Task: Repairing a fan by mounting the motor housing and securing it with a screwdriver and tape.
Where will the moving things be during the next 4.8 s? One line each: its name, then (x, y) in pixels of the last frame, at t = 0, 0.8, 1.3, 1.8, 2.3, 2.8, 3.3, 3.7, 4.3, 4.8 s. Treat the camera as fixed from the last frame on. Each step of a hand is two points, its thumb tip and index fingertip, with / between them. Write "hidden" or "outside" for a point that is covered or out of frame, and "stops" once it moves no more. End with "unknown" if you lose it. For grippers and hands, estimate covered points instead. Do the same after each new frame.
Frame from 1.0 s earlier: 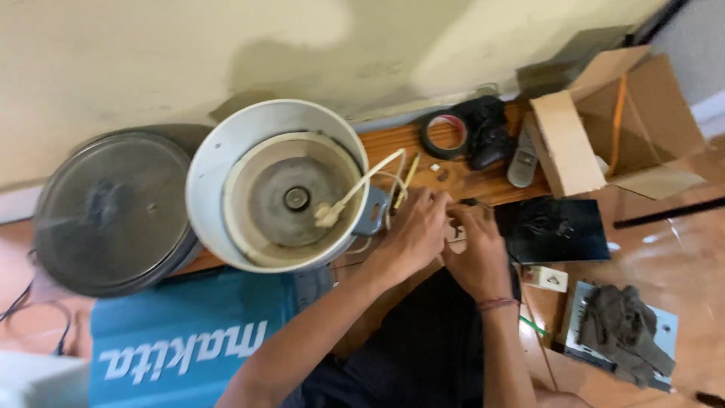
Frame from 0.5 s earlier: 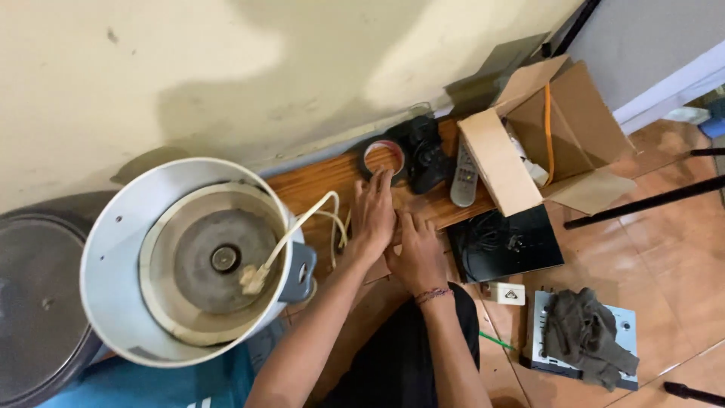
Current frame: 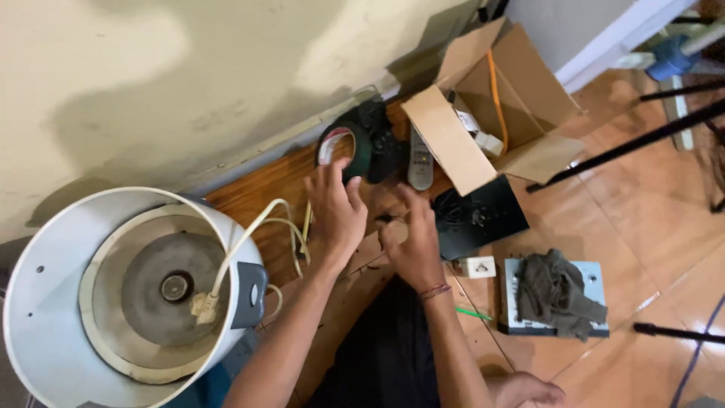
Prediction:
roll of dark green tape: (344, 150) outside outside outside outside outside outside outside outside outside
left hand: (359, 177)/(353, 162) outside outside outside outside outside outside outside outside outside
right hand: (381, 226)/(398, 183) outside outside outside outside outside outside outside outside outside

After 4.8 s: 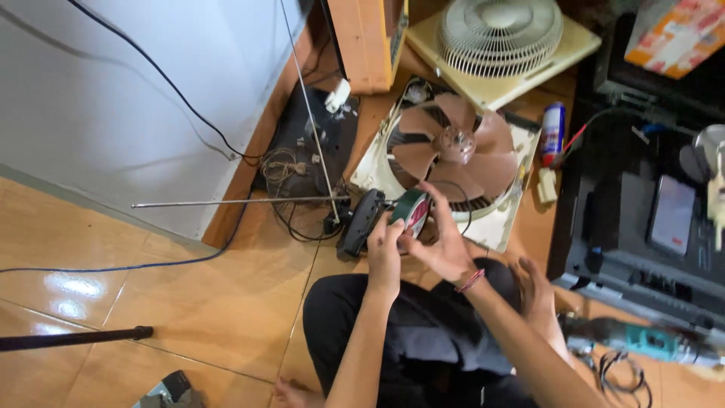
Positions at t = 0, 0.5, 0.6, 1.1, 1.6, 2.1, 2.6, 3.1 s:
roll of dark green tape: (409, 213) (408, 207) (404, 202) (371, 197) (339, 221) (333, 228) (329, 214) (327, 216)
left hand: (401, 221)/(407, 218) (400, 218)/(402, 211) (401, 218)/(406, 216) (384, 206)/(372, 205) (350, 227)/(341, 228) (352, 235)/(339, 228) (349, 238)/(341, 226) (345, 243)/(335, 225)
right hand: (398, 241)/(420, 181) (410, 236)/(419, 179) (409, 236)/(419, 176) (393, 238)/(392, 198) (355, 242)/(369, 208) (365, 248)/(365, 221) (370, 225)/(366, 208) (360, 222)/(351, 200)

